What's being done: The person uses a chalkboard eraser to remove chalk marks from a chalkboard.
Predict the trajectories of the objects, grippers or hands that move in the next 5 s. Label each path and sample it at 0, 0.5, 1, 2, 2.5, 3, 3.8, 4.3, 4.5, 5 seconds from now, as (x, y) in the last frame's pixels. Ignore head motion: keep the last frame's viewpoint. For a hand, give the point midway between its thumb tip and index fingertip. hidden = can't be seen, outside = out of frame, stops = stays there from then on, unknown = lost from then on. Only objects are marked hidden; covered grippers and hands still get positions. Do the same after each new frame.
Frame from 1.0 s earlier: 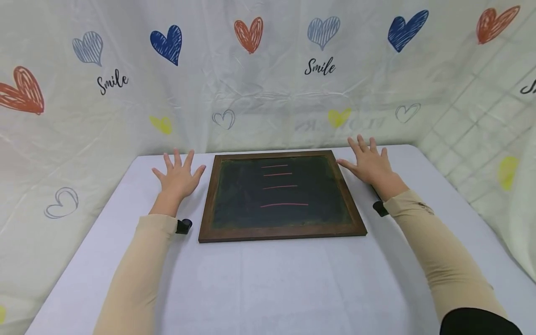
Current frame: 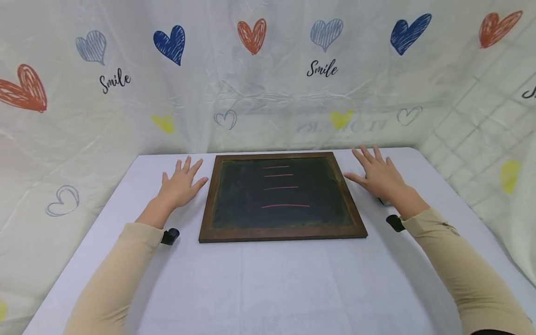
gray chalkboard eraser: (380, 193) (380, 193) (380, 193) (379, 183) (370, 172) (352, 175) (323, 198) (313, 198) (297, 199) (271, 202)
left hand: (210, 170) (221, 186) (226, 191) unknown
right hand: (357, 162) (364, 170) (371, 178) (388, 177) (377, 168) (357, 172) (328, 199) (316, 201) (300, 201) (274, 205)

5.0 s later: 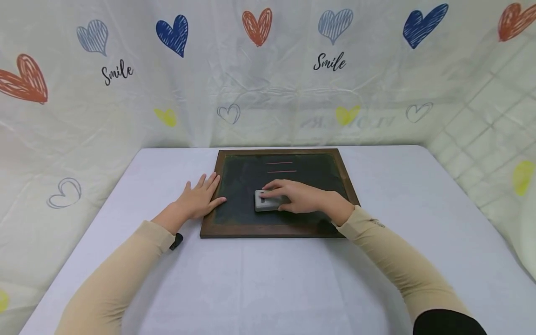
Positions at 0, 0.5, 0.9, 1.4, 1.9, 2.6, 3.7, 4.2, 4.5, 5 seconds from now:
gray chalkboard eraser: (274, 200) (312, 201) (300, 200) (270, 200) (305, 201) (277, 198) (304, 197) (274, 198) (298, 199) (320, 187)
right hand: (277, 203) (314, 204) (303, 203) (272, 204) (308, 204) (279, 201) (306, 201) (277, 202) (301, 202) (323, 189)

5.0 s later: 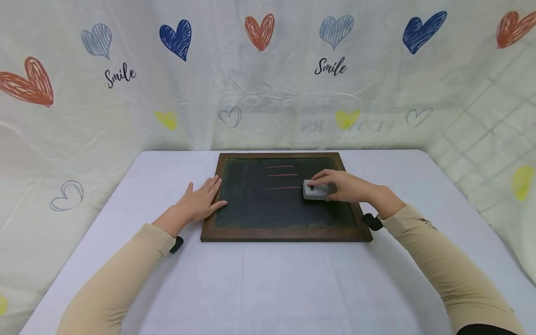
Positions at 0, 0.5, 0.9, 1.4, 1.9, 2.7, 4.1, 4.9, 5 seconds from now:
gray chalkboard eraser: (321, 190) (306, 186) (271, 186) (290, 186) (312, 186) (267, 183) (277, 184) stops
right hand: (325, 192) (308, 187) (274, 188) (294, 188) (313, 188) (267, 186) (278, 188) stops

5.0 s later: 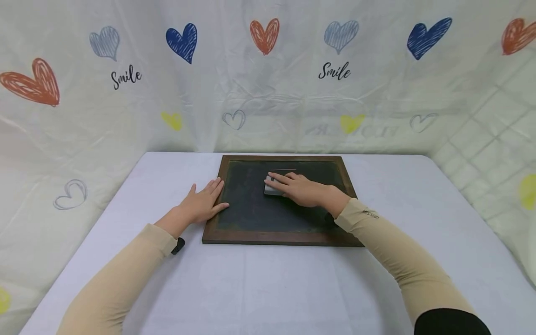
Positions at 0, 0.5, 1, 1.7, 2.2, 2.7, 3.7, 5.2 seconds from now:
gray chalkboard eraser: (281, 186) (312, 186) (280, 185) (314, 185) (318, 176) (294, 174) (319, 175) (305, 174)
right hand: (283, 190) (312, 189) (281, 189) (316, 189) (321, 177) (296, 176) (319, 177) (306, 178)

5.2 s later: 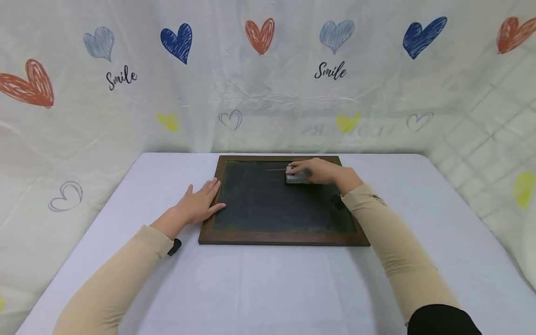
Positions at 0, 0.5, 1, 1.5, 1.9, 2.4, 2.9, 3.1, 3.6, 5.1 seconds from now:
gray chalkboard eraser: (301, 174) (266, 177) (296, 172) (273, 176) (290, 162) (290, 164) (270, 167) (295, 166) (287, 165) (269, 169)
right hand: (302, 178) (267, 181) (296, 176) (275, 179) (292, 165) (291, 165) (274, 168) (296, 167) (289, 166) (271, 170)

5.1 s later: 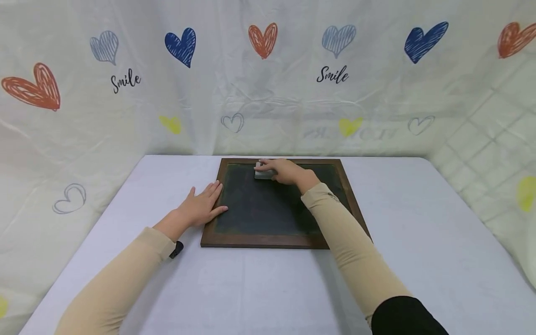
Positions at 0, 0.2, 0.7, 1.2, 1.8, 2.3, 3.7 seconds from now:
gray chalkboard eraser: (271, 171) (281, 170) (298, 171) (280, 177) (317, 174) (343, 172) hidden
right hand: (273, 173) (284, 173) (298, 174) (281, 181) (318, 176) (346, 173) unknown

